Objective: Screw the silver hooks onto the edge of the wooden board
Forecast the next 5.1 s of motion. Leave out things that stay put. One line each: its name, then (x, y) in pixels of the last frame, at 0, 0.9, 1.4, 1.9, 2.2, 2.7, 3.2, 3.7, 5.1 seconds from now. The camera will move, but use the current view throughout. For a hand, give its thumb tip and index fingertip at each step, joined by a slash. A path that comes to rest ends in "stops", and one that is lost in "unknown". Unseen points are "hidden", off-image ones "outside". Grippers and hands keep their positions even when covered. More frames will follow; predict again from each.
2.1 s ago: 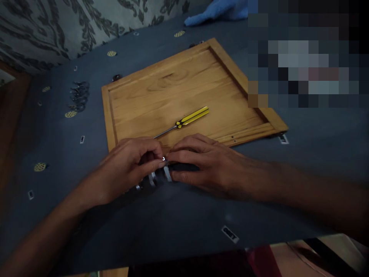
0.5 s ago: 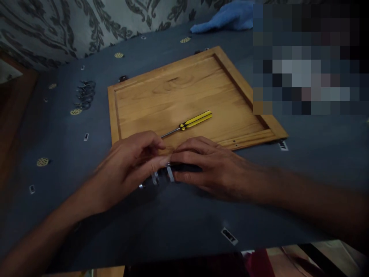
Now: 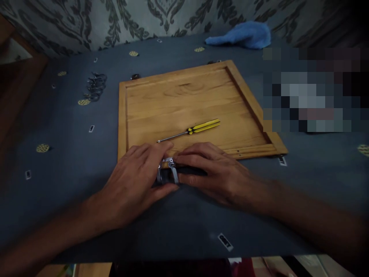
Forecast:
yellow and black screwdriver: (195, 129) (195, 129) (195, 129) (195, 129) (195, 129) (193, 130) (204, 124) (210, 141) (206, 148)
left hand: (173, 183)/(175, 147) (174, 180)/(175, 147) (174, 182)/(174, 147) (174, 182)/(172, 149) (174, 183)/(172, 150) (174, 183)/(170, 153) stops
right hand: (186, 181)/(176, 178) (186, 179)/(176, 178) (192, 170)/(176, 167) (189, 172)/(174, 168) (193, 167)/(177, 164) (209, 134)/(201, 129) (193, 123)/(203, 128) (192, 141)/(174, 142) (177, 148)/(186, 162)

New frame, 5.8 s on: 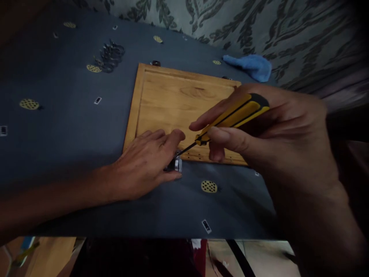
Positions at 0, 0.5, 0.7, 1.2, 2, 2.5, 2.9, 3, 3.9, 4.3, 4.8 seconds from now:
yellow and black screwdriver: (222, 125) (232, 130) (234, 135) (241, 144) (234, 141) (226, 138) (234, 138) (235, 142) (243, 139) (261, 142) (248, 141)
right hand: (202, 132)/(204, 129) (210, 136)/(216, 131) (207, 137)/(222, 137) (209, 141)/(220, 141) (216, 144)/(213, 131) (212, 140)/(207, 127) (213, 146)/(211, 126) (209, 150)/(212, 135) (209, 143)/(214, 142) (219, 143)/(225, 147) (209, 146)/(218, 146)

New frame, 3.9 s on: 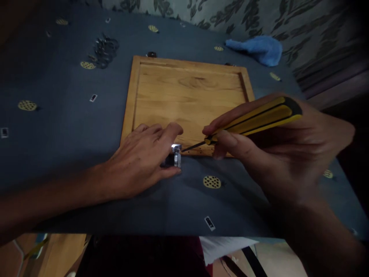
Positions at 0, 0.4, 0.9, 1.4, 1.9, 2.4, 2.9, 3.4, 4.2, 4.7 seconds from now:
yellow and black screwdriver: (241, 127) (258, 128) (245, 128) (249, 130) (246, 131) (248, 132) (246, 131) (246, 130) (244, 133) (246, 129)
left hand: (177, 168)/(179, 140) (175, 167)/(180, 140) (176, 168)/(181, 139) (175, 167)/(181, 138) (173, 171)/(178, 135) (163, 166)/(169, 133) (162, 165)/(172, 130) (174, 167)/(183, 135) (177, 167)/(182, 138) (178, 167)/(182, 137)
right hand: (205, 135)/(210, 133) (215, 134)/(222, 138) (205, 138)/(215, 138) (207, 138)/(218, 139) (203, 145)/(213, 140) (205, 142)/(214, 140) (204, 141)/(212, 141) (205, 142)/(213, 137) (203, 140)/(205, 132) (209, 132)/(210, 132)

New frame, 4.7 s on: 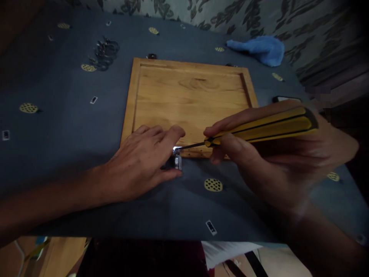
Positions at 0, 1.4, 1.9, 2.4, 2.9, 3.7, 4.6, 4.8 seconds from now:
yellow and black screwdriver: (247, 132) (234, 126) (232, 132) (244, 130) (254, 128) (239, 139) (228, 129) (224, 129)
right hand: (209, 135)/(210, 135) (202, 145)/(205, 119) (201, 145)/(207, 124) unknown

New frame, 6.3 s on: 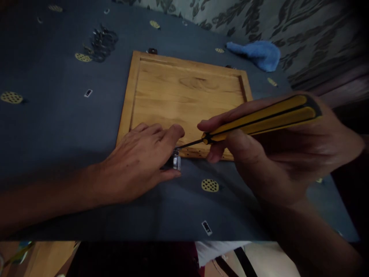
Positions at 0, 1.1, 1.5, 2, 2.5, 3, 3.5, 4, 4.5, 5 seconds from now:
yellow and black screwdriver: (249, 125) (274, 122) (251, 126) (243, 133) (264, 123) (262, 128) (256, 140) (252, 136) (274, 131) (255, 134)
right hand: (217, 135)/(221, 121) (254, 123)/(237, 118) (214, 135)/(225, 122) (212, 141)/(220, 124) (246, 117)/(232, 114) (230, 129)/(224, 123) (213, 156)/(221, 138) (223, 146)/(226, 115) (248, 133)/(247, 123) (222, 134)/(227, 130)

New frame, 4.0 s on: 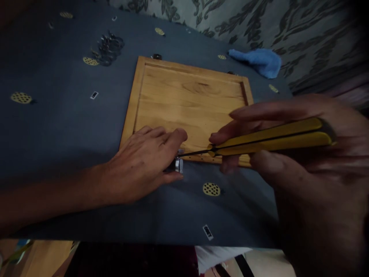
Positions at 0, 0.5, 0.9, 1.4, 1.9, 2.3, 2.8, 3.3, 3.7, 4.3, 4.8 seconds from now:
yellow and black screwdriver: (257, 142) (278, 137) (259, 139) (258, 150) (250, 141) (240, 132) (239, 138) (271, 136) (255, 138) (257, 140) (251, 147)
right hand: (229, 150)/(232, 120) (253, 139)/(252, 128) (227, 138)/(232, 135) (215, 162)/(226, 140) (212, 155)/(225, 136) (212, 150)/(213, 114) (208, 151)/(209, 137) (221, 146)/(226, 131) (206, 146)/(225, 137) (205, 151)/(223, 136) (212, 155)/(215, 141)

